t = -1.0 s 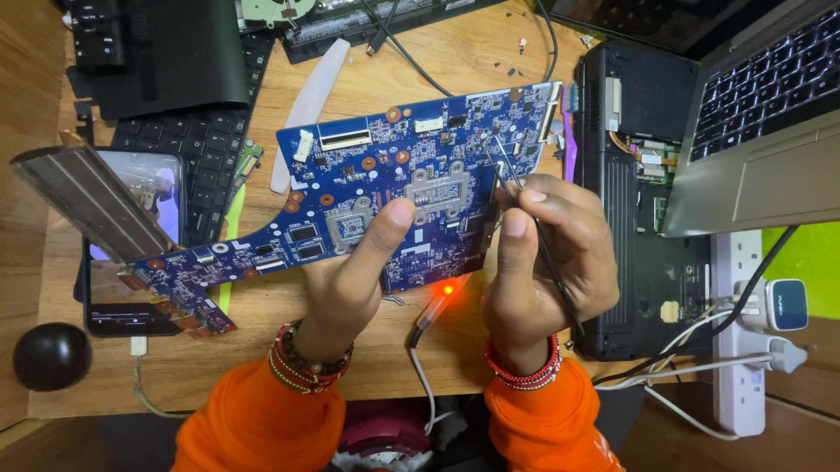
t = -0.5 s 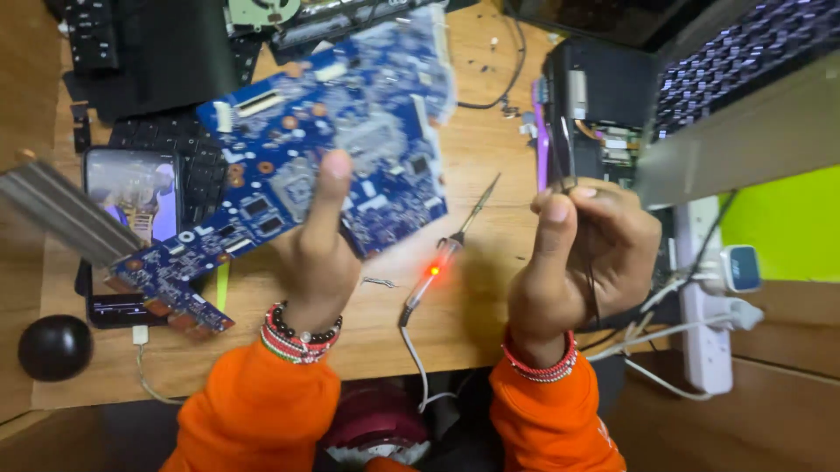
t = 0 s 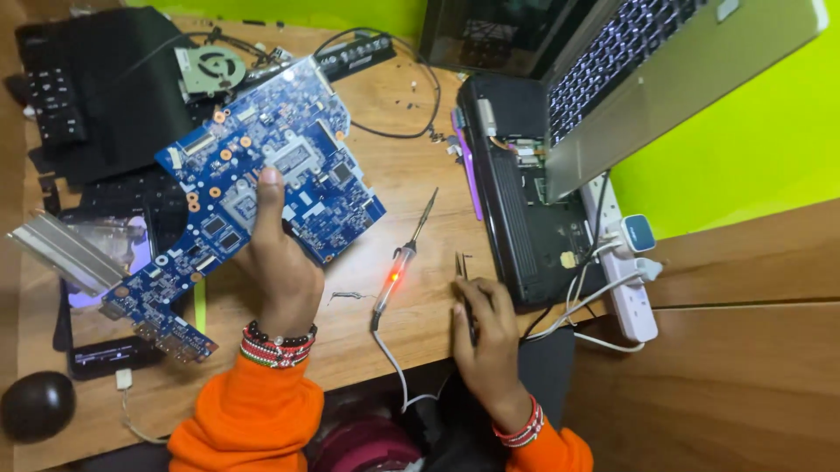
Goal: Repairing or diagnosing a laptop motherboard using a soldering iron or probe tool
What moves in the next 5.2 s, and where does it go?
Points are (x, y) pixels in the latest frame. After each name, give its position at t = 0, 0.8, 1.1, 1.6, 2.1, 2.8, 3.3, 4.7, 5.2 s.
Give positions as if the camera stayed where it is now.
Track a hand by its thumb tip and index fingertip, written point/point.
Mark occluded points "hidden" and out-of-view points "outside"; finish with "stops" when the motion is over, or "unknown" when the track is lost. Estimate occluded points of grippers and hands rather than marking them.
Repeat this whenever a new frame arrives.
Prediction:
blue laptop motherboard: (252, 190) (266, 192) (267, 191) (274, 193) (269, 189) (311, 185) (316, 199) (326, 196) (325, 199)
soldering iron with translucent glowing handle: (404, 260) (408, 256) (413, 257) (473, 170) (448, 192) (462, 177) (449, 192) (463, 228) (458, 229)
black tweezers: (467, 295) (474, 268) (474, 268) (474, 268) (474, 268) (474, 268) hidden hidden hidden
left hand: (269, 173)/(213, 160) (278, 168)/(237, 159) (275, 165)/(239, 157) (305, 167)/(241, 149) (294, 177)/(246, 149) (329, 182)/(288, 164) (334, 183)/(298, 163) (347, 192)/(312, 157) (348, 193)/(318, 161)
right hand: (459, 304)/(459, 277) (383, 292)/(376, 281) (396, 298)/(391, 297) (466, 198)/(478, 199) (450, 206)/(451, 213) (463, 207)/(477, 191) (454, 208)/(457, 204) (484, 242)/(490, 234) (472, 242)/(483, 234)

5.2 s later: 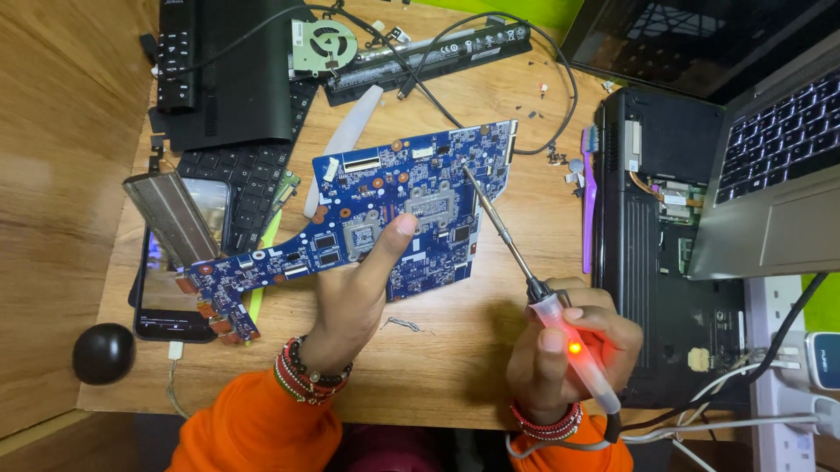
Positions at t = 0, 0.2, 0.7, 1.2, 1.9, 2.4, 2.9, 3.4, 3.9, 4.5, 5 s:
soldering iron with translucent glowing handle: (541, 299) (538, 296) (533, 296) (535, 297) (536, 297) (574, 284) (556, 285) (542, 288) (536, 288) (540, 284) (549, 280)
left hand: (408, 221)/(385, 173) (407, 221)/(378, 171) (410, 221)/(384, 172) (408, 219)/(370, 166) (408, 218)/(380, 167) (408, 218)/(373, 165) (400, 211)/(363, 161) (400, 213)/(369, 161) (402, 212)/(369, 160) (404, 212)/(376, 163) (405, 212)/(375, 165)
right hand: (555, 331)/(573, 319) (550, 330)/(571, 319) (545, 334)/(565, 320) (544, 333)/(564, 321) (546, 334)/(567, 320) (575, 325)/(607, 314) (552, 311)/(594, 312) (551, 320)/(579, 313) (545, 321)/(571, 316) (553, 316)/(576, 307) (564, 308)/(586, 297)

